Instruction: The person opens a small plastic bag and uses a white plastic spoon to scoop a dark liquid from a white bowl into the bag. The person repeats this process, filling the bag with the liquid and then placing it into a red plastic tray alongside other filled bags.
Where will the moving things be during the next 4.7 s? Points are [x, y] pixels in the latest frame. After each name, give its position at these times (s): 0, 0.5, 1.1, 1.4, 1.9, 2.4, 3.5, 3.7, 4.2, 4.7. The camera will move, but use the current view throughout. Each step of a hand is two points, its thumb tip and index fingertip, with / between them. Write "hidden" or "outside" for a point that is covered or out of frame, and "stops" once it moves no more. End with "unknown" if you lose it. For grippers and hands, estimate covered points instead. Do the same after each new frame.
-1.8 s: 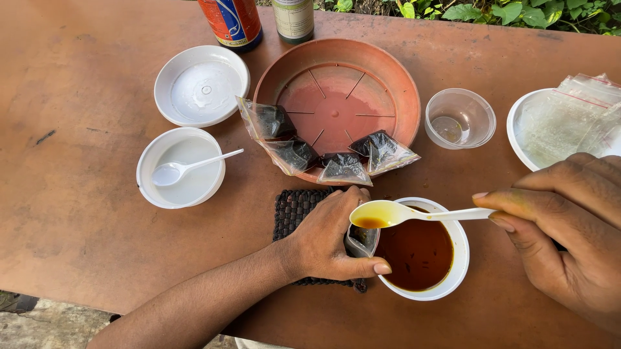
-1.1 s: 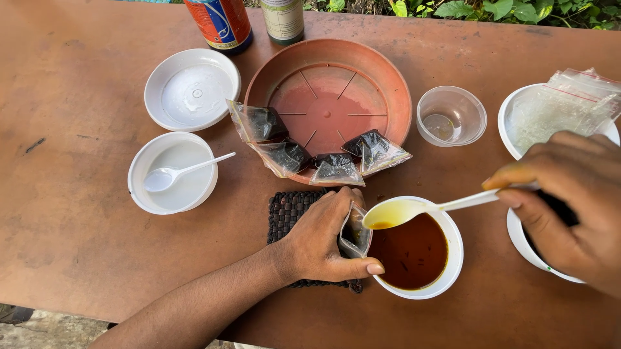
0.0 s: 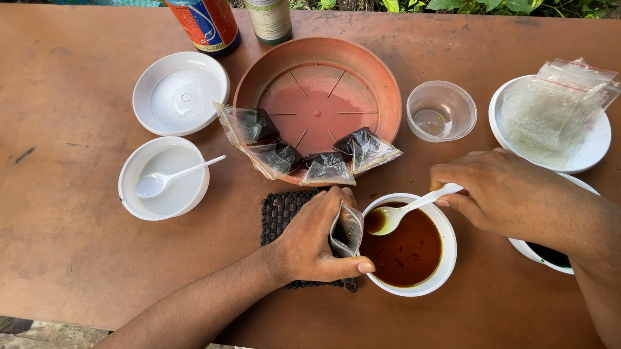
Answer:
yellow-stained white plastic spoon: [407, 208] [403, 233] [429, 249] [433, 249] [436, 214] [419, 196] [389, 211] [390, 217] [446, 208] [417, 202]
right hand: [440, 200]/[450, 204] [434, 221]/[437, 223] [448, 234]/[466, 231] [450, 226]/[464, 230] [469, 202]/[462, 196] [464, 192]/[458, 172] [438, 208]/[450, 196] [442, 207]/[450, 202] [490, 192]/[495, 199] [451, 189]/[470, 201]

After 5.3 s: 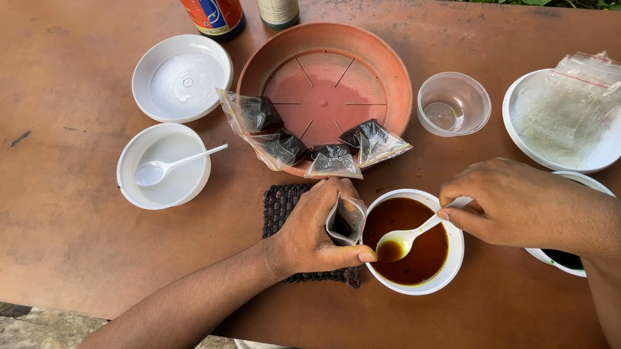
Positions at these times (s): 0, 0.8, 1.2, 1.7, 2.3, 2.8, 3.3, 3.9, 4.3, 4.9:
yellow-stained white plastic spoon: [417, 232] [435, 248] [443, 232] [450, 211] [422, 200] [411, 207] [401, 213] [452, 207] [425, 211] [421, 244]
left hand: [370, 258]/[352, 214] [372, 259]/[352, 216] [372, 260]/[350, 217] [376, 265]/[350, 215] [378, 264]/[363, 204] [377, 264]/[360, 206] [377, 266]/[354, 213] [375, 262]/[349, 215] stops
right hand: [445, 216]/[463, 226] [452, 227]/[467, 240] [469, 212]/[481, 226] [497, 198]/[491, 201] [477, 196]/[470, 195] [470, 207]/[468, 202] [456, 212]/[471, 210] [493, 193]/[505, 206] [458, 199]/[476, 213] [441, 227]/[457, 235]

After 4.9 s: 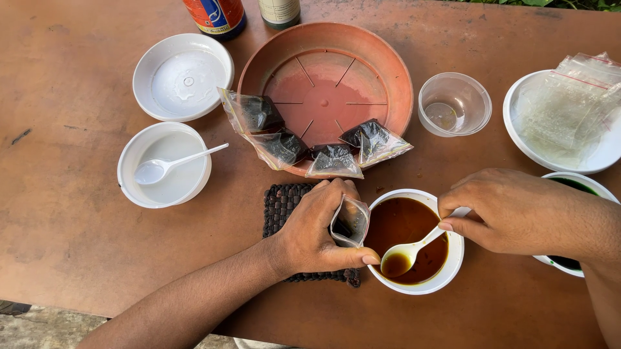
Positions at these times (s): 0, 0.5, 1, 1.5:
yellow-stained white plastic spoon: [421, 243] [434, 247] [447, 232] [442, 203]
right hand: [441, 227]/[457, 235] [452, 228]/[478, 238] [478, 212]/[494, 225] [499, 194]/[493, 200]

